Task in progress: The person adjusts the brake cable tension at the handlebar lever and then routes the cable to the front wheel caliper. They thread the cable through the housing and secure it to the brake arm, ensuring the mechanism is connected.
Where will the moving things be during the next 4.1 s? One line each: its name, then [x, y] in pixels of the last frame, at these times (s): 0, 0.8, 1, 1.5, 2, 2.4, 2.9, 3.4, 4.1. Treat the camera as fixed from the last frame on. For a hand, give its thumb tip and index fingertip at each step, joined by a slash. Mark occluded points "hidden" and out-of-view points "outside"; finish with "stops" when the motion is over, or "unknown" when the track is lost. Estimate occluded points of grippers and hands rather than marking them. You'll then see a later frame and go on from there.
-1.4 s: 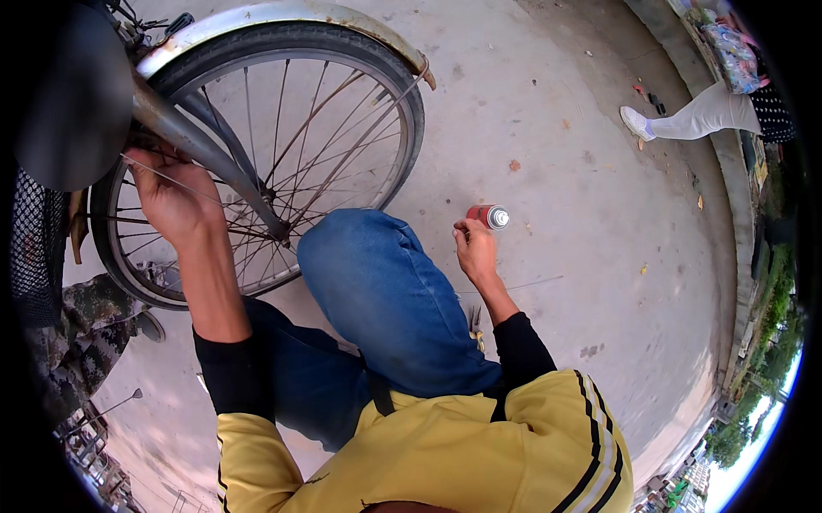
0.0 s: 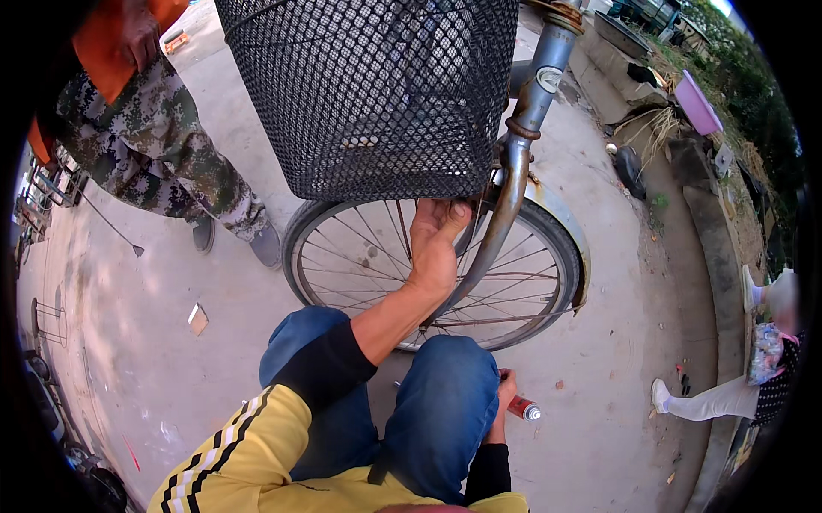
left hand: [474, 203]/[464, 179] [488, 203]/[479, 181] [492, 203]/[485, 185] [491, 203]/[487, 182] [491, 204]/[481, 181] [487, 206]/[478, 180] [486, 202]/[477, 181] [490, 205]/[480, 183] [483, 205]/[474, 182]
right hand: [502, 374]/[503, 374] [498, 202]/[512, 194] [499, 191]/[513, 190] [497, 200]/[518, 184] [493, 194]/[513, 176] [495, 199]/[500, 182] [492, 197]/[498, 182] [502, 197]/[507, 189] [489, 196]/[513, 185]

